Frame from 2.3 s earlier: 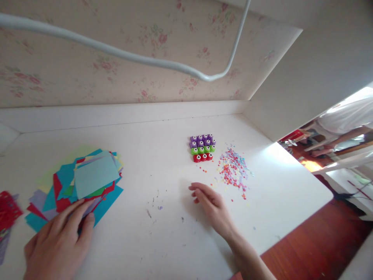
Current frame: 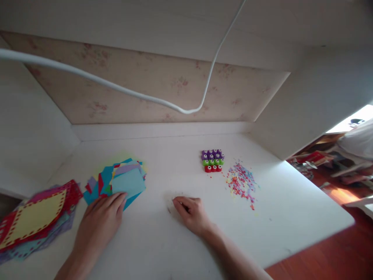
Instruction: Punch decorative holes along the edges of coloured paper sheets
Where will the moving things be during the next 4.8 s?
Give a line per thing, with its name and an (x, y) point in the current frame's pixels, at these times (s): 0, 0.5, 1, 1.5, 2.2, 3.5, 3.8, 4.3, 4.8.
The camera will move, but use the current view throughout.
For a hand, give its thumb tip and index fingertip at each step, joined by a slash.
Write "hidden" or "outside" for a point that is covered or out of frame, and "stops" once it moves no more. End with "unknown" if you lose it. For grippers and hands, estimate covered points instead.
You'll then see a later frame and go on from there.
light blue paper sheet: (128, 184) (127, 182) (178, 199) (180, 199) (180, 199) (183, 195) (181, 197) (181, 199) (181, 202)
small red craft punch: (208, 169) (208, 169) (208, 169) (207, 168) (183, 190) (162, 193) stops
left hand: (122, 203)/(125, 194) (126, 201)/(130, 192) (168, 218)/(176, 214) (170, 223)/(178, 219) (173, 217)/(176, 203) (162, 196)/(162, 191) stops
right hand: (176, 202)/(172, 207) (180, 199)/(175, 201) (191, 191)/(187, 188) (207, 175)/(204, 168) (186, 191)/(185, 185) (187, 190)/(184, 184) (184, 192)/(184, 181) (183, 193)/(183, 182) (182, 197)/(180, 186)

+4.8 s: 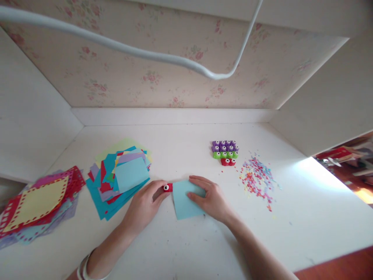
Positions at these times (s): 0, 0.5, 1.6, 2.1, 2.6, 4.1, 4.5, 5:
small red craft punch: (168, 187) (168, 188) (170, 191) (170, 191) (170, 190) (167, 191) (165, 197) (179, 201)
left hand: (168, 192)/(168, 184) (167, 192)/(168, 184) (168, 196)/(171, 188) (168, 195)/(171, 187) (167, 194)/(170, 185) (169, 185)/(169, 191) (167, 201)/(169, 193) (177, 209)/(178, 197)
right hand: (189, 193)/(188, 180) (191, 193)/(189, 179) (187, 202)/(181, 192) (187, 204)/(181, 194) (187, 204)/(181, 193) (188, 205)/(183, 195) (188, 204)/(184, 193) (185, 207)/(181, 193)

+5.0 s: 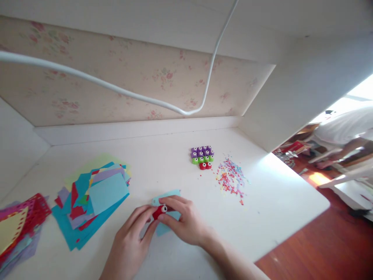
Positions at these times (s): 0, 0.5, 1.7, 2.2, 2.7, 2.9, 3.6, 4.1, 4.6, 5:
small red craft punch: (160, 212) (203, 183) (153, 154) (201, 186) (201, 187) (201, 187) (201, 187) (201, 187) (202, 178) (201, 170)
small red craft punch: (203, 166) (203, 166) (203, 166) (203, 166) (203, 166) (203, 166) (167, 153) (158, 150) (158, 150) (154, 156)
cluster of purple, green and red craft punches: (202, 156) (202, 156) (202, 156) (202, 156) (205, 157) (203, 155) (166, 145) (158, 141) stops
left hand: (156, 220)/(157, 207) (162, 225)/(166, 217) (158, 225)/(166, 224) (160, 207)/(166, 199) (209, 173)/(195, 150) (209, 168)/(199, 149) (171, 156)/(163, 139) (159, 154)/(151, 136) (154, 158)/(157, 150) (160, 154)/(162, 150)
right hand: (163, 216)/(159, 202) (202, 187)/(201, 182) (153, 156)/(149, 147) (201, 187)/(198, 177) (214, 145)/(210, 141) (210, 144)/(207, 143) (172, 132)/(168, 136) (172, 134)/(171, 133) (201, 173)/(198, 170) (195, 163)/(190, 159)

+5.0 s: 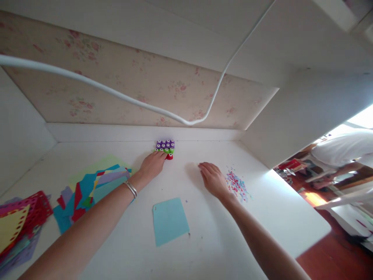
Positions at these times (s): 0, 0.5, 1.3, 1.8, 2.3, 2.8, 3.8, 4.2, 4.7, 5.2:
light blue paper sheet: (170, 221) (170, 221) (175, 207) (173, 210) (175, 210) (174, 212) (173, 213) (172, 215) (168, 221) (168, 221)
small red craft punch: (206, 180) (206, 170) stops
small red craft punch: (159, 162) (153, 170) (152, 206) (153, 207) (153, 208) (153, 208) (153, 208) (154, 208) (155, 211) (156, 211)
left hand: (166, 161)/(168, 157) (153, 170)/(158, 168) (150, 210)/(151, 203) (151, 211)/(153, 204) (151, 212)/(155, 202) (152, 213)/(155, 203) (151, 212)/(154, 204) (153, 213)/(156, 204) (153, 218)/(157, 206) (153, 216)/(157, 207)
right hand: (201, 174)/(195, 169) (173, 208)/(172, 197) (177, 201)/(178, 188) (174, 203)/(175, 191) (175, 202)/(177, 192) (174, 205)/(175, 194) (174, 205)/(174, 194) (172, 209)/(172, 197) (173, 222)/(167, 207) (171, 225)/(165, 208)

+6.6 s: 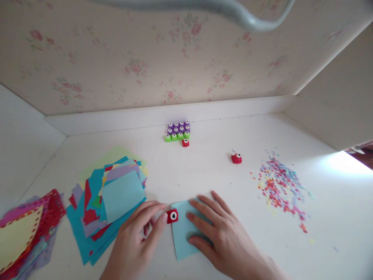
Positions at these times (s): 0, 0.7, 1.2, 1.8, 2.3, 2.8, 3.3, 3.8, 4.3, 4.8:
light blue paper sheet: (187, 229) (187, 229) (187, 229) (187, 229) (196, 226) (206, 248) (209, 258) (206, 256) outside outside
small red craft punch: (172, 216) (175, 220) (168, 233) (150, 236) (150, 240) (150, 244) (150, 249) stops
left hand: (164, 217)/(166, 208) (174, 210)/(172, 220) (168, 220)/(171, 223) (153, 235)/(153, 216) (177, 243)/(173, 217) (186, 245)/(184, 241) (190, 256)/(185, 262) (182, 251)/(187, 252) (206, 254)/(205, 264) (207, 251)/(205, 262)
right hand: (194, 240)/(185, 218) (193, 247)/(185, 220) (195, 249)/(187, 223) (197, 227)/(193, 199) (202, 235)/(197, 213) (209, 245)/(202, 204) (213, 253)/(203, 207) (209, 243)/(201, 208) (206, 261)/(202, 256) (207, 252)/(204, 255)

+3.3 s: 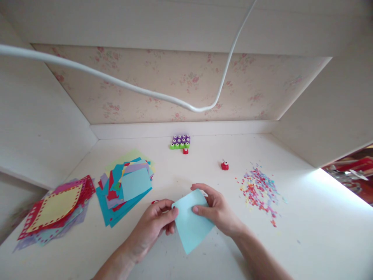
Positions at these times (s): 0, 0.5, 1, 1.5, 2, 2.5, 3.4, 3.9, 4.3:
light blue paper sheet: (193, 220) (191, 220) (195, 233) (199, 236) (195, 232) (198, 238) (202, 251) (198, 253) (195, 229)
left hand: (180, 208)/(177, 217) (176, 205)/(179, 212) (190, 209)/(189, 220) (191, 210)/(190, 221) (185, 205)/(188, 205) (191, 214)/(191, 212) (191, 218)/(186, 210) (194, 219)/(190, 210) (186, 211)/(186, 209)
right hand: (193, 209)/(192, 189) (193, 207)/(191, 190) (189, 213)/(187, 213) (191, 212)/(189, 215) (192, 207)/(188, 204) (197, 202)/(189, 205) (195, 218)/(186, 218) (190, 214)/(187, 219) (209, 189)/(203, 191)

